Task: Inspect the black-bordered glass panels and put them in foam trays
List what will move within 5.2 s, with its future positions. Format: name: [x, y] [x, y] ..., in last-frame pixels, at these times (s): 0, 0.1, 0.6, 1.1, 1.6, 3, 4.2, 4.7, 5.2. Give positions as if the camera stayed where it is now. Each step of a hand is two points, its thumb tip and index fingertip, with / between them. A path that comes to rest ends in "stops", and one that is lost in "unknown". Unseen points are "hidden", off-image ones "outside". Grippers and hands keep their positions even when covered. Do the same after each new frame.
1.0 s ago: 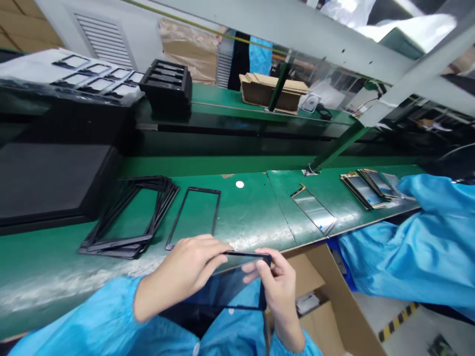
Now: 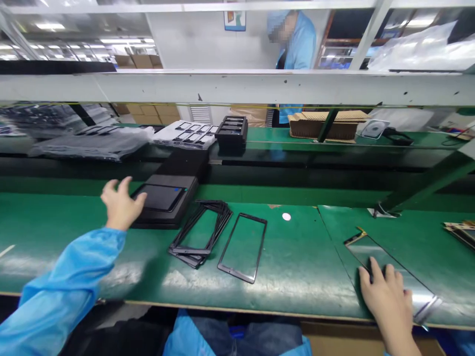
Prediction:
black-bordered glass panel: [392, 278] [378, 281] [344, 307] [286, 307] [285, 310] [273, 312] [268, 295] [267, 297] [263, 309]
black plastic bezel frame: [243, 247] [243, 247] [242, 245] [267, 267] [266, 271] [272, 316] [264, 302] [262, 305] [262, 319]
left hand: [158, 190]/[154, 181] [184, 200]/[186, 194] [250, 215]/[250, 210] [251, 246]/[255, 229] [249, 257]/[259, 242] [255, 275]/[259, 258] [246, 268]/[240, 256] [244, 268]/[244, 250] [263, 288]/[276, 286]
right hand: [363, 268]/[371, 259] [353, 277]/[361, 263] [355, 330]/[340, 308] [297, 295]/[307, 271] [298, 300]/[310, 273] [309, 279]/[304, 262] [320, 288]/[308, 308] [311, 298]/[305, 288] [300, 302]/[294, 291]

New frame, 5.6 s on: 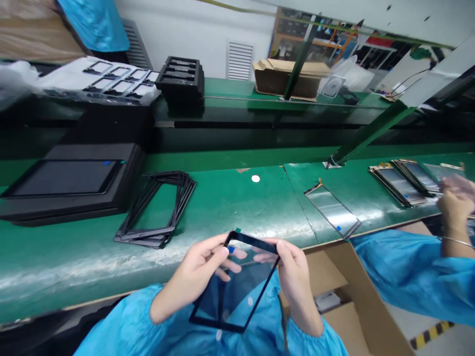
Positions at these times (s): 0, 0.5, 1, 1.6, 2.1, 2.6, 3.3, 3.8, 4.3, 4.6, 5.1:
black-bordered glass panel: [235, 281] [244, 282] [237, 262] [239, 275] [238, 277] [236, 277] [244, 235] [257, 249] stops
black plastic bezel frame: [235, 281] [244, 282] [237, 262] [239, 275] [238, 277] [236, 277] [244, 235] [257, 249] stops
left hand: [232, 244]/[238, 236] [234, 257]/[239, 234] [211, 242]/[211, 228] [236, 250]/[243, 244] [233, 252]/[241, 249] [203, 248]/[205, 238] [209, 243]/[205, 233] [228, 265]/[238, 257] [234, 286]/[242, 259] [232, 261]/[239, 251] [232, 286]/[243, 253]
right hand: [277, 239]/[261, 242] [266, 245]/[255, 258] [286, 240]/[278, 232] [277, 249]/[274, 247] [275, 250]/[273, 249] [286, 244]/[285, 227] [296, 242]/[284, 218] [267, 249]/[282, 221] [270, 249]/[286, 222] stops

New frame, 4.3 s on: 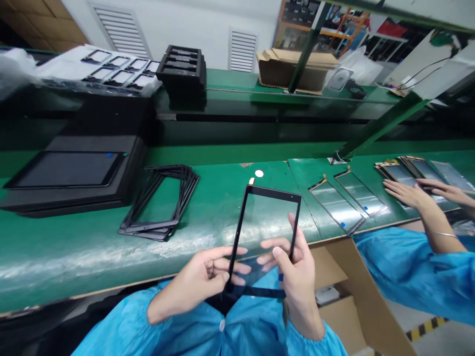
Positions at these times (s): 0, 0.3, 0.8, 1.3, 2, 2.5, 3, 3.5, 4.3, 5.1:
black-bordered glass panel: [263, 242] [263, 242] [263, 241] [254, 239] [248, 255] [257, 236] [259, 249] [252, 257] [223, 278] [81, 134]
black plastic bezel frame: [263, 242] [263, 242] [263, 241] [254, 239] [247, 254] [257, 236] [259, 249] [252, 257] [223, 278] [81, 134]
left hand: [239, 279]/[246, 253] [237, 254]/[243, 245] [237, 279]/[247, 246] [233, 283]/[244, 237] [233, 243]/[237, 211] [214, 248]/[224, 235] [204, 243]/[218, 236] [222, 245]/[233, 232] [202, 240]/[214, 228] [20, 111]/[12, 112]
right hand: [275, 243]/[291, 216] [274, 242]/[291, 216] [273, 241]/[291, 217] [265, 237]/[281, 216] [258, 250]/[270, 223] [266, 244]/[272, 230] [262, 258]/[263, 246] [249, 267]/[250, 254] [247, 233]/[246, 227] [246, 224]/[244, 217]

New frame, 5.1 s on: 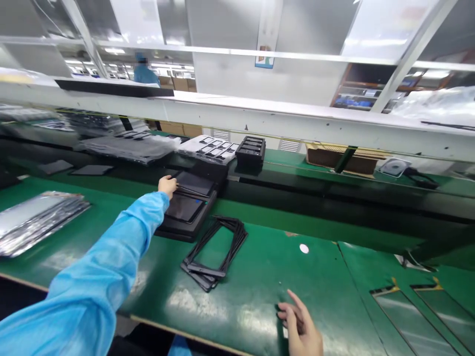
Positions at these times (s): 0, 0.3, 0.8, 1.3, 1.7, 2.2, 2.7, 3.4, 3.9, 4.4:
black-bordered glass panel: [416, 326] [416, 326] [415, 343] outside outside [292, 351] [291, 346] [287, 342] [287, 336] outside
black plastic bezel frame: [215, 247] [215, 247] [206, 238] [246, 266] [279, 316] [280, 335] [285, 349] [283, 350] [284, 346] outside
left hand: [180, 172]/[176, 171] [175, 193]/[172, 188] [222, 207]/[221, 204] [239, 232]/[239, 218] [265, 284]/[267, 264] [268, 298]/[271, 275] [267, 295]/[269, 274] [266, 295]/[266, 273] [266, 292]/[265, 272] [260, 310]/[262, 289]
right hand: [291, 306]/[287, 294] [287, 308]/[282, 296] [385, 329]/[390, 319] outside [311, 348]/[323, 316] [305, 344]/[321, 314] [302, 344]/[318, 314] [298, 343]/[315, 312] [299, 345]/[315, 312] [318, 319]/[311, 312]

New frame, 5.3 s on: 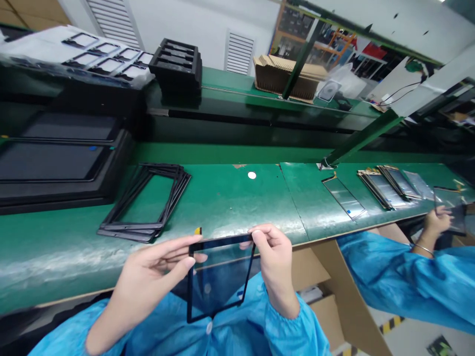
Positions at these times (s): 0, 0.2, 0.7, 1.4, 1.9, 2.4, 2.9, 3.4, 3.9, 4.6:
black-bordered glass panel: [220, 276] [220, 283] [222, 290] [213, 259] [210, 261] [208, 262] [207, 264] [214, 268] [210, 277] [206, 277]
black plastic bezel frame: [220, 276] [220, 281] [222, 290] [213, 259] [210, 261] [208, 262] [207, 264] [214, 268] [210, 277] [206, 277]
left hand: [198, 256]/[199, 240] [197, 253]/[197, 238] [214, 271]/[230, 233] [188, 239]/[180, 225] [184, 242]/[175, 229] [185, 243]/[175, 230] [185, 242]/[176, 229] [199, 247]/[209, 228] [207, 251]/[219, 246] [213, 245]/[225, 238]
right hand: [253, 228]/[248, 235] [252, 228]/[248, 236] [225, 253]/[223, 240] [266, 227]/[257, 240] [267, 233]/[257, 243] [265, 232]/[257, 240] [265, 233]/[257, 243] [258, 242]/[255, 239] [255, 242]/[251, 241] [249, 237]/[234, 226]

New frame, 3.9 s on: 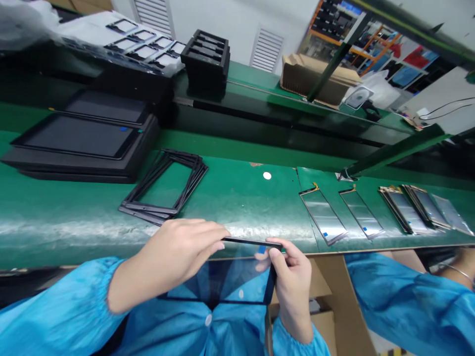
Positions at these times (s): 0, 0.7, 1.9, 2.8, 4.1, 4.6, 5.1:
black-bordered glass panel: [221, 270] [217, 270] [230, 285] [229, 252] [248, 237] [250, 241] [246, 242]
black plastic bezel frame: [221, 270] [217, 270] [230, 285] [229, 252] [248, 237] [250, 241] [242, 236]
left hand: [221, 244]/[232, 241] [227, 239]/[237, 234] [223, 242]/[228, 242] [203, 230]/[202, 216] [224, 264]/[233, 234] [218, 280]/[239, 233] [219, 277]/[236, 230]
right hand: [269, 244]/[263, 241] [264, 237]/[247, 224] [269, 243]/[255, 257] [283, 240]/[277, 226] [259, 240]/[277, 221] [259, 241]/[276, 222] [258, 241]/[270, 222]

